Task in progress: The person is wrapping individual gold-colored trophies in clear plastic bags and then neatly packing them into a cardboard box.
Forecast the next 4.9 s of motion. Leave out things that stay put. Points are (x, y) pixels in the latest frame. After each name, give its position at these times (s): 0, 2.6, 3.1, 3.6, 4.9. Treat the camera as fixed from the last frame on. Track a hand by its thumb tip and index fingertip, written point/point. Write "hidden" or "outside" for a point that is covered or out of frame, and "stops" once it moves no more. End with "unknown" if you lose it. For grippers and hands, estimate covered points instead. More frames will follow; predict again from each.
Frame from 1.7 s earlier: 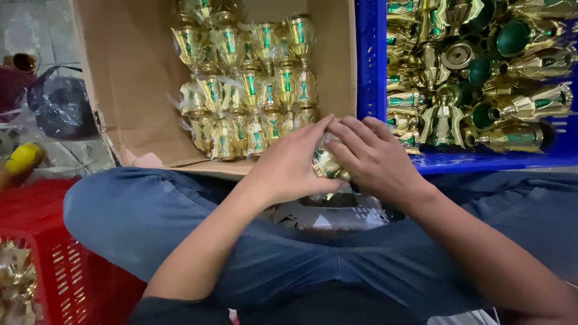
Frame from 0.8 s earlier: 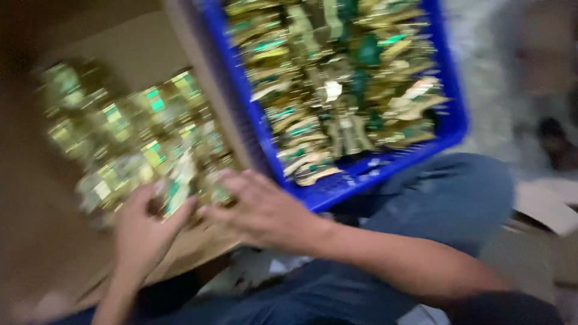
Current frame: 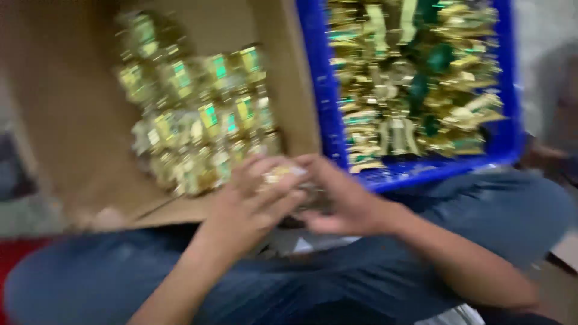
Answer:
gold and green trophy wrapped in plastic: (289, 185) (190, 33) (190, 33) (180, 32) (180, 32)
right hand: (307, 216)/(292, 170) (205, 39)/(204, 11) (207, 41)/(206, 10) (210, 27)/outside (408, 120)/(446, 73)

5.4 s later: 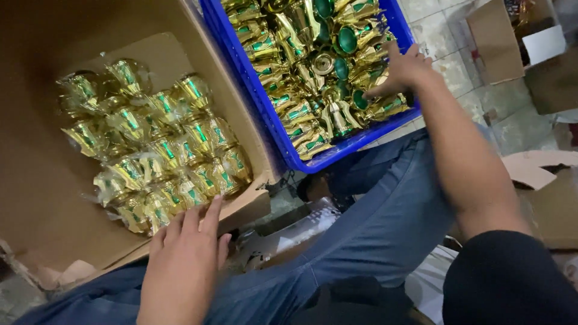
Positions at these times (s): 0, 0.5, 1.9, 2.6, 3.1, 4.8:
gold and green trophy cup: (376, 79) (238, 206) (269, 178) (283, 191) (285, 190) (434, 156)
left hand: (226, 240)/(214, 197) (238, 202)/(239, 201) (265, 199)/(259, 151) (250, 190)/(278, 171) (242, 192)/(277, 174) outside
right hand: (369, 99)/(389, 43) (282, 253)/(221, 168) (355, 69)/(345, 78) (278, 182)/(272, 170) (273, 188)/(280, 176) (463, 146)/(454, 140)

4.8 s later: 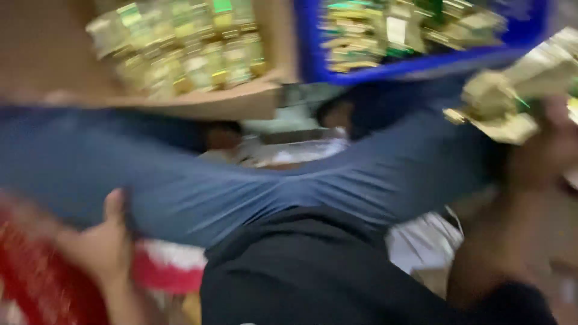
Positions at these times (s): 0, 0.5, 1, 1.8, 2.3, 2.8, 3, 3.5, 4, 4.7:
gold and green trophy cup: (501, 104) (457, 106) (418, 107) (405, 109) (384, 112) (219, 35) (234, 47) (271, 40) (269, 56) (301, 58)
clear plastic bag: hidden hidden hidden (105, 262) outside outside outside outside outside (218, 3)
left hand: (116, 196)/(32, 207) (133, 238)/(130, 231) (157, 238)/(140, 234) (84, 280)/(67, 266) outside outside (164, 10)/outside outside outside (142, 10)/outside

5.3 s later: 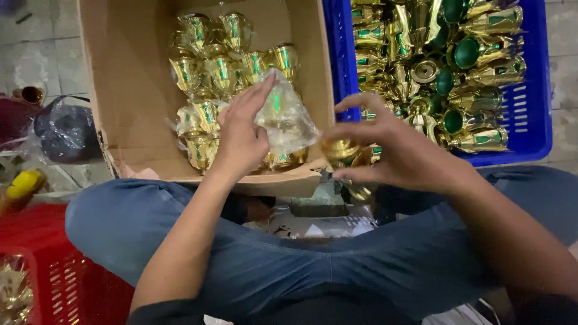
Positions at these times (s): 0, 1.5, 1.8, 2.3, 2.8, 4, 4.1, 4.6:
gold and green trophy cup: (348, 158) (324, 159) (321, 167) (327, 182) (321, 192) (306, 133) (305, 149) (296, 172)
clear plastic bag: (284, 116) (338, 133) (347, 138) (345, 160) (341, 179) (313, 94) (312, 109) (283, 135)
left hand: (253, 136)/(273, 76) (296, 180)/(302, 107) (307, 165)/(309, 119) (314, 171)/(320, 133) (309, 215)/(321, 170) (297, 133)/(297, 118) (285, 125)/(291, 117) (196, 91)/(187, 73)
right hand: (339, 178)/(326, 146) (332, 159)/(334, 119) (328, 169)/(342, 153) (332, 184)/(324, 149) (316, 203)/(313, 169) (347, 139)/(348, 107) (332, 145)/(329, 131) (327, 154)/(320, 154)

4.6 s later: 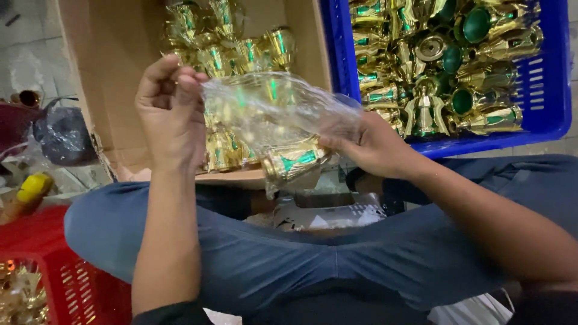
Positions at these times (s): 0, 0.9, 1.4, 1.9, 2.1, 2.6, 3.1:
gold and green trophy cup: (294, 160) (294, 140) (315, 145) (325, 153) (321, 158) (321, 171) (317, 167)
clear plastic bag: (280, 122) (277, 111) (313, 137) (330, 142) (321, 151) (319, 164) (315, 157)
left hand: (187, 79)/(177, 60) (228, 88)/(247, 72) (267, 106)/(276, 117) (327, 141)/(340, 122) (324, 143)/(315, 93) (331, 164)/(315, 157) (325, 135)/(294, 148)
right hand: (326, 141)/(319, 141) (345, 132)/(325, 127) (352, 107)/(348, 104) (346, 112)/(337, 120) (342, 138)/(322, 141) (331, 156)/(315, 148) (328, 144)/(317, 136)

